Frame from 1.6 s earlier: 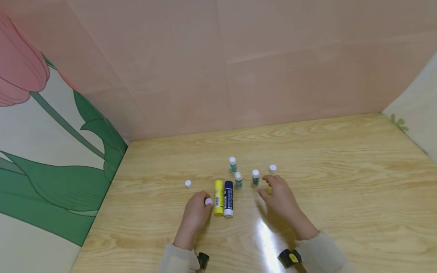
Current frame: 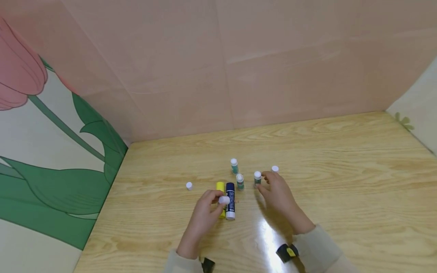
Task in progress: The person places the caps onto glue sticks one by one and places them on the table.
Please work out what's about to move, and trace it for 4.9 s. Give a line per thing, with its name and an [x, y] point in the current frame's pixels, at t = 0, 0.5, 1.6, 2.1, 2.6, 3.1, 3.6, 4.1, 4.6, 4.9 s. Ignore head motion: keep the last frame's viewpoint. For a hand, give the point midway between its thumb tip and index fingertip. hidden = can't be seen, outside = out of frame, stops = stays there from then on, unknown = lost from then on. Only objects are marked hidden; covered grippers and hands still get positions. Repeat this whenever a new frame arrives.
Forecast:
white glue stick cap: [224, 200] [225, 201] [228, 201] [231, 202] [233, 200] stops
teal glue stick: [257, 180] [258, 180] [258, 182] [261, 183] [263, 186] [263, 189] [259, 194] [256, 197] [253, 202] [254, 203]
right hand: [270, 181] [269, 179] [269, 183] [270, 184] [272, 187] [271, 190] [267, 194] [263, 198] [260, 201] [259, 202]

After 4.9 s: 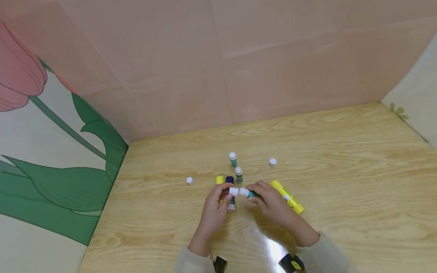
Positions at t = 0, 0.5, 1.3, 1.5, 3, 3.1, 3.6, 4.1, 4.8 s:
white glue stick cap: [234, 191] [235, 191] [237, 194] [239, 195] [240, 198] [240, 198] [242, 195] [244, 195] [247, 194]
left hand: [243, 189] [246, 190] [247, 192] [248, 194] stops

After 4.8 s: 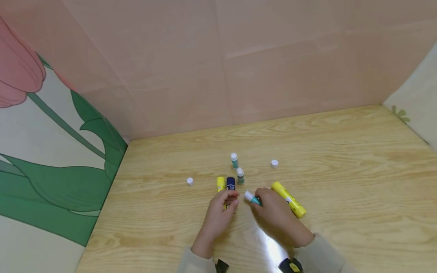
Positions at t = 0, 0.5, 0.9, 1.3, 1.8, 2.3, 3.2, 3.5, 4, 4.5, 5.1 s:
left hand: [250, 197] [249, 194] [248, 190] [247, 186] [246, 182] [245, 178] [250, 174] [251, 174] stops
right hand: [265, 202] [266, 203] [267, 204] [267, 204] [268, 204] [268, 203] [269, 201] [268, 199] [271, 193] [276, 189] [282, 183]

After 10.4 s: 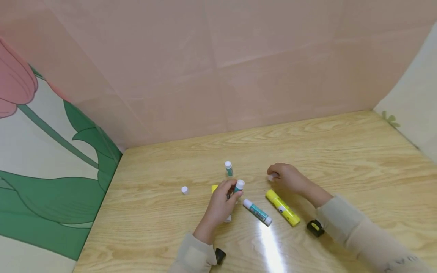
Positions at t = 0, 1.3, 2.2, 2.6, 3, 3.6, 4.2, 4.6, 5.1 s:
white glue stick cap: [271, 177] [262, 179] [258, 183] [257, 183] [256, 184] [255, 186] [252, 188] [251, 189] [250, 191]
left hand: [253, 188] [256, 190] [258, 191] [258, 192] stops
right hand: [282, 176] [274, 180] [270, 183] [269, 184] [268, 185] [267, 186] [264, 188] [264, 189] [263, 192]

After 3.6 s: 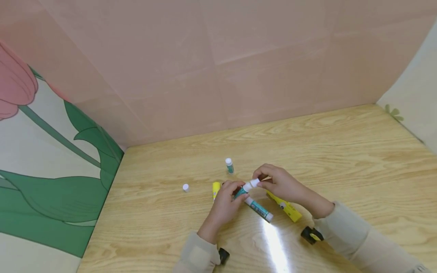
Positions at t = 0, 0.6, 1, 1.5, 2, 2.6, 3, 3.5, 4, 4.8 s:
teal glue stick: [241, 192] [240, 193] [240, 194] [239, 195] [239, 196] [239, 195] [239, 195] [239, 195] [239, 196] [225, 194]
white glue stick cap: [255, 183] [252, 185] [251, 186] [250, 188] [249, 190] [249, 190] [249, 189] [248, 188] [247, 189] [230, 185]
left hand: [259, 190] [259, 191] [259, 192] [259, 192] [260, 193] [260, 193] [259, 192] [259, 192] [258, 193] [241, 190]
right hand: [267, 183] [264, 185] [264, 186] [263, 189] [262, 190] [261, 191] [260, 190] [259, 188] stops

